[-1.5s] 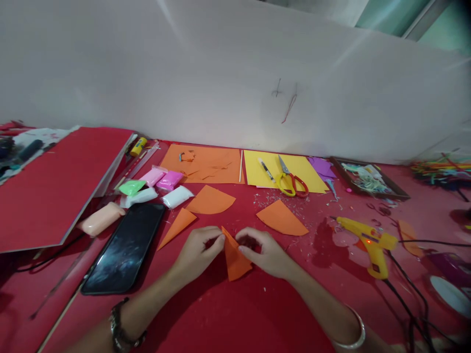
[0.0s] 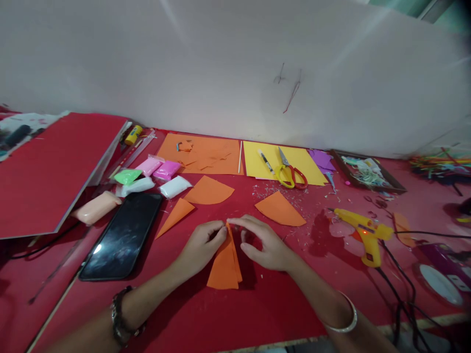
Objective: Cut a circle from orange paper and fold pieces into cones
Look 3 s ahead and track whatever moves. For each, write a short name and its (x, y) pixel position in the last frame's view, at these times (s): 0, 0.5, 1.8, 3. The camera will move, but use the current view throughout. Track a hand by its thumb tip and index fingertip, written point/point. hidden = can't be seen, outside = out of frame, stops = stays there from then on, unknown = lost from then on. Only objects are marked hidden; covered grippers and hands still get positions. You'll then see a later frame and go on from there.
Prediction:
left hand: (228, 227)/(226, 241) (225, 225)/(219, 240) (224, 224)/(216, 238) (223, 224)/(212, 240)
right hand: (242, 246)/(228, 222) (244, 243)/(228, 230) (249, 218)/(250, 218) (257, 214)/(259, 224)

